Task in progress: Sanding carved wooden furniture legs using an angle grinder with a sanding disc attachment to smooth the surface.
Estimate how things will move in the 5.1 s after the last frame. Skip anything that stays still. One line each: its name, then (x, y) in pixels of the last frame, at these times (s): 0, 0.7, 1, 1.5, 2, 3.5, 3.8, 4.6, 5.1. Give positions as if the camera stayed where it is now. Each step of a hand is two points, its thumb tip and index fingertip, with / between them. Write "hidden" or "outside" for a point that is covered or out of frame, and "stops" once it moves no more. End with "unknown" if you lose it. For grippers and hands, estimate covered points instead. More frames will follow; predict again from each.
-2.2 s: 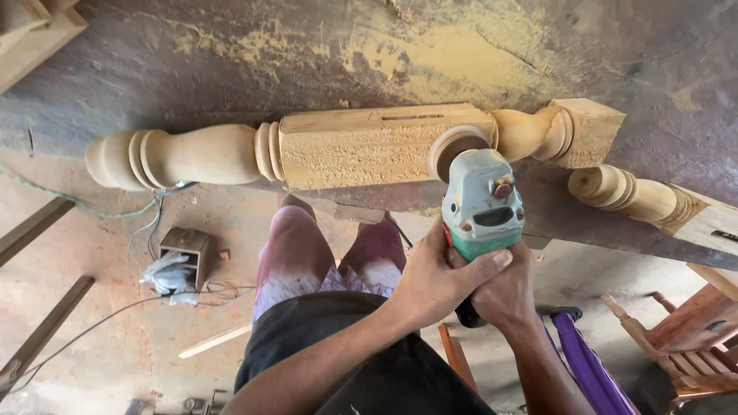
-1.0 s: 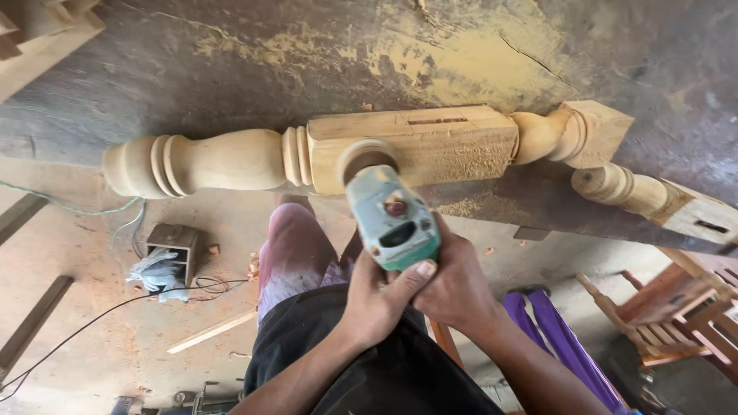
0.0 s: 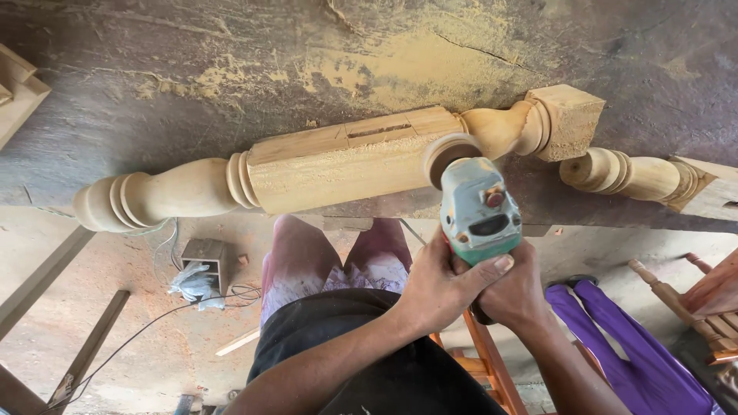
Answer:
green and grey angle grinder: (480, 217) (356, 223) (314, 232) (353, 215) (430, 201) (378, 239) (337, 250) (361, 244) (411, 234)
left hand: (504, 263)/(483, 221) (377, 272)/(371, 239) (337, 275)/(337, 240) (378, 263)/(371, 229) (458, 249)/(443, 218) (399, 285)/(392, 252) (352, 296)/(349, 259) (380, 289)/(379, 257) (431, 283)/(425, 249)
right hand: (456, 260)/(460, 248) (353, 272)/(362, 244) (322, 278)/(330, 237) (351, 267)/(363, 229) (415, 251)/(430, 222) (367, 288)/(384, 253) (328, 297)/(348, 257) (357, 291)/(369, 254) (403, 281)/(411, 257)

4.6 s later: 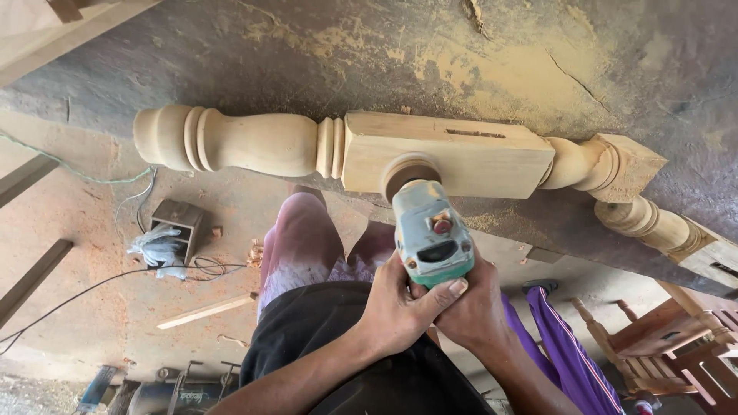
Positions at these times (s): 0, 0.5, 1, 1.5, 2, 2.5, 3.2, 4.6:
green and grey angle grinder: (432, 237) (477, 237) (521, 243) (571, 244) (494, 225) (417, 221) (470, 217) (499, 233)
left hand: (459, 284)/(450, 253) (507, 288)/(492, 254) (554, 294)/(528, 257) (593, 298)/(539, 255) (515, 282)/(486, 235) (447, 272)/(439, 243) (501, 267)/(485, 232) (531, 280)/(503, 248)
right hand: (415, 283)/(431, 249) (454, 281)/(464, 260) (488, 284)/(494, 269) (519, 273)/(526, 264) (460, 268)/(468, 250) (406, 268)/(419, 240) (450, 268)/(462, 247) (465, 270)/(469, 263)

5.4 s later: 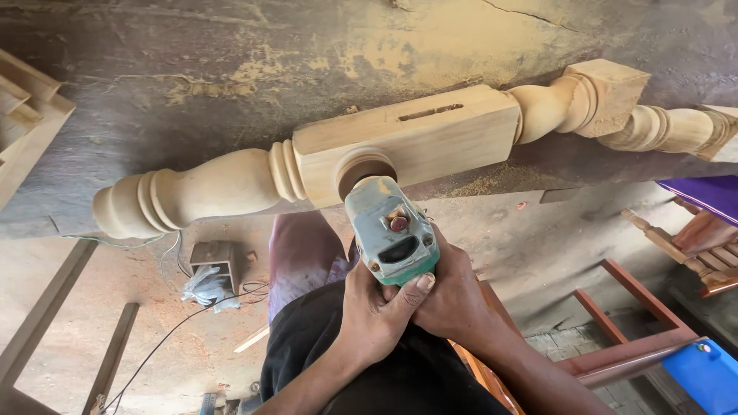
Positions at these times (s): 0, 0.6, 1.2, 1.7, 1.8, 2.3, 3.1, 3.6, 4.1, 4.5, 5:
green and grey angle grinder: (390, 234) (353, 230) (434, 209) (565, 205) (599, 212) (604, 195) (604, 196) (618, 194) (606, 190) (600, 188) (644, 179)
carved wooden furniture leg: (401, 145) (401, 145) (401, 145) (401, 145) (411, 139) (390, 156) (390, 156) (390, 156) (372, 166) (382, 156) (374, 162)
left hand: (427, 277)/(416, 246) (398, 276)/(395, 254) (472, 256)/(457, 232) (413, 175)/(421, 111) (386, 155)/(403, 105) (572, 262)/(529, 205) (636, 246)/(597, 225) (639, 250)/(587, 219) (440, 131)/(397, 139) (443, 126)/(410, 124) (431, 129)/(399, 131)
right hand: (383, 283)/(400, 234) (359, 284)/(373, 233) (427, 260)/(436, 223) (523, 251)/(528, 229) (553, 252)/(559, 229) (569, 238)/(576, 218) (570, 240)/(569, 224) (579, 239)/(580, 224) (576, 234)/(579, 215) (572, 236)/(576, 212) (600, 226)/(602, 205)

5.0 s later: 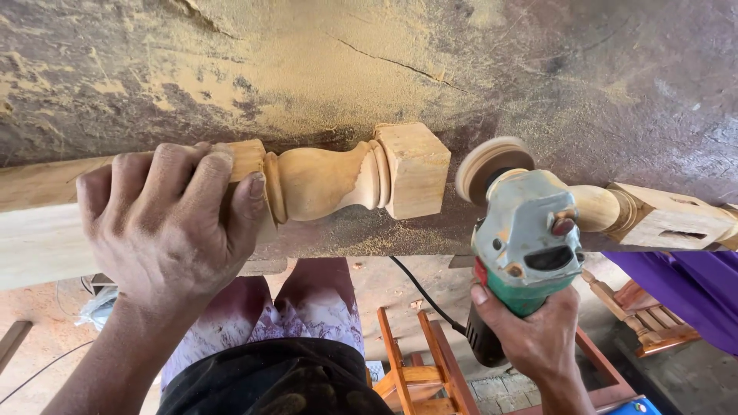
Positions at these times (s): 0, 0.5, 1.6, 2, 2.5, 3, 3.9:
green and grey angle grinder: (527, 243) (484, 246) (513, 244) (482, 253) (479, 243) (465, 262) (552, 265)
carved wooden furniture leg: (104, 217) (105, 213) (115, 206) (97, 209) (74, 218) (93, 211) (96, 220)
left hand: (247, 171)/(218, 169) (254, 169)/(228, 163) (253, 168)/(229, 163) (251, 164)/(224, 159) (245, 165)/(216, 155) (246, 162)/(218, 149) (222, 225)/(172, 155)
right hand: (478, 292)/(487, 267) (446, 301)/(458, 274) (466, 297)/(474, 271) (444, 304)/(456, 276) (437, 297)/(445, 270) (427, 314)/(437, 288) (495, 312)/(508, 281)

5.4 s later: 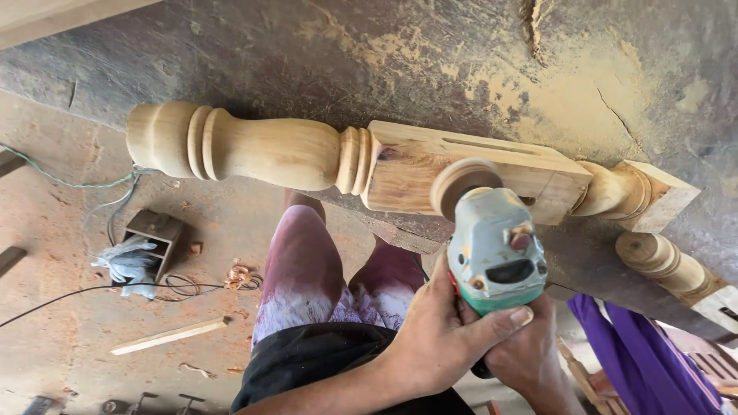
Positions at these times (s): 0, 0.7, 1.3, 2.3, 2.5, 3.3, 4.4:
green and grey angle grinder: (496, 252) (434, 258) (483, 274) (567, 280) (577, 270) (450, 262) (472, 270)
left hand: (525, 318)/(490, 248) (470, 320)/(452, 258) (523, 330)/(501, 269) (623, 334)/(583, 279) (633, 324)/(587, 267) (494, 321)/(476, 262) (508, 324)/(481, 250)
right hand: (465, 307)/(469, 286) (423, 318)/(430, 298) (464, 327)/(472, 310) (523, 330)/(524, 319) (525, 320)/(529, 305) (435, 322)/(452, 280) (445, 323)/(454, 295)

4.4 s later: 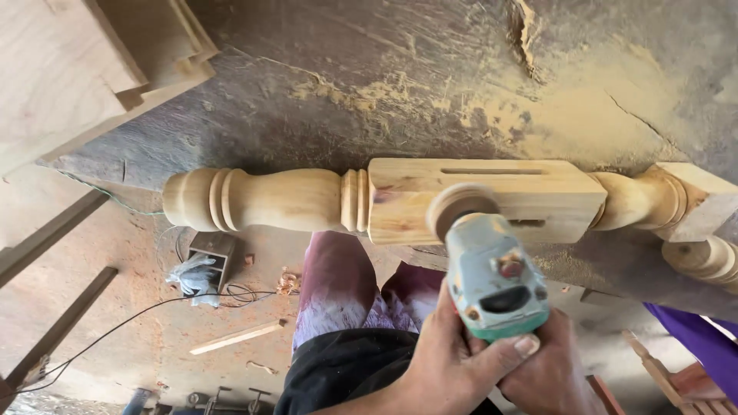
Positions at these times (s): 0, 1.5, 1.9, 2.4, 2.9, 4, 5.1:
green and grey angle grinder: (494, 279) (536, 268) (570, 264) (590, 276) (539, 288) (426, 295) (524, 276)
left hand: (528, 340)/(499, 263) (593, 323)/(572, 279) (630, 324)/(595, 275) (653, 332)/(603, 267) (607, 353)/(560, 279) (466, 353)/(447, 298) (568, 340)/(532, 279)
right hand: (472, 329)/(480, 301) (522, 318)/(540, 269) (549, 318)/(563, 276) (543, 335)/(549, 315) (498, 345)/(506, 331) (426, 345)/(444, 295) (497, 334)/(502, 320)

